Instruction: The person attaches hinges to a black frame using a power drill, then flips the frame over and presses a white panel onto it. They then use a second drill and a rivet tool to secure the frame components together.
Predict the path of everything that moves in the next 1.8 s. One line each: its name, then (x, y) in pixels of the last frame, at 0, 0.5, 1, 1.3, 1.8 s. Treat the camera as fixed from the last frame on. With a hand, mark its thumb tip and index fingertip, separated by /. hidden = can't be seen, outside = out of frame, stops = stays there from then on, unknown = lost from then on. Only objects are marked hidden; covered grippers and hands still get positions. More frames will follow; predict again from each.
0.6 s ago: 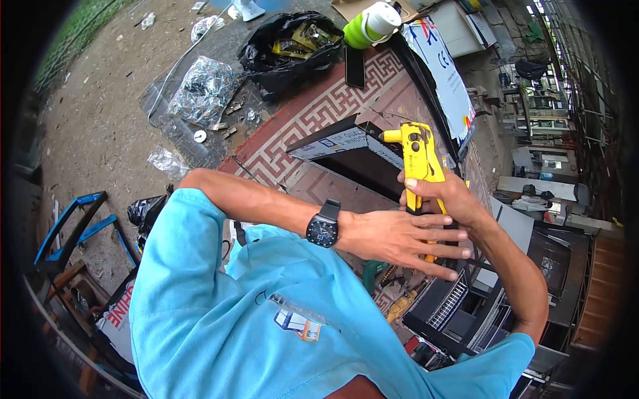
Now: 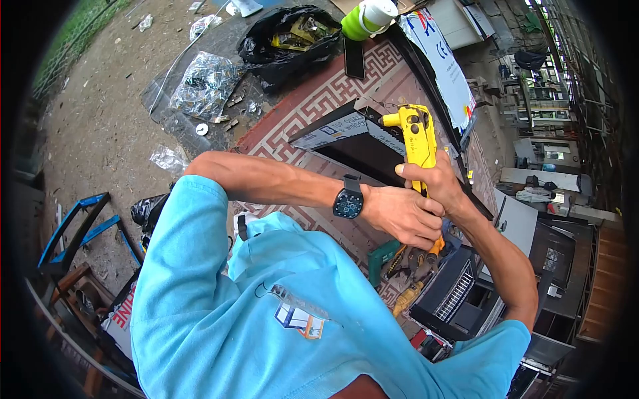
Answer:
left hand: (411, 235)/(426, 237) (415, 227)/(436, 243) (422, 227)/(449, 255) (430, 230)/(459, 241) (415, 235)/(430, 237)
right hand: (402, 168)/(407, 176) (426, 170)/(425, 151) (418, 171)/(414, 169) (410, 174)/(411, 175) (407, 178)/(401, 169)

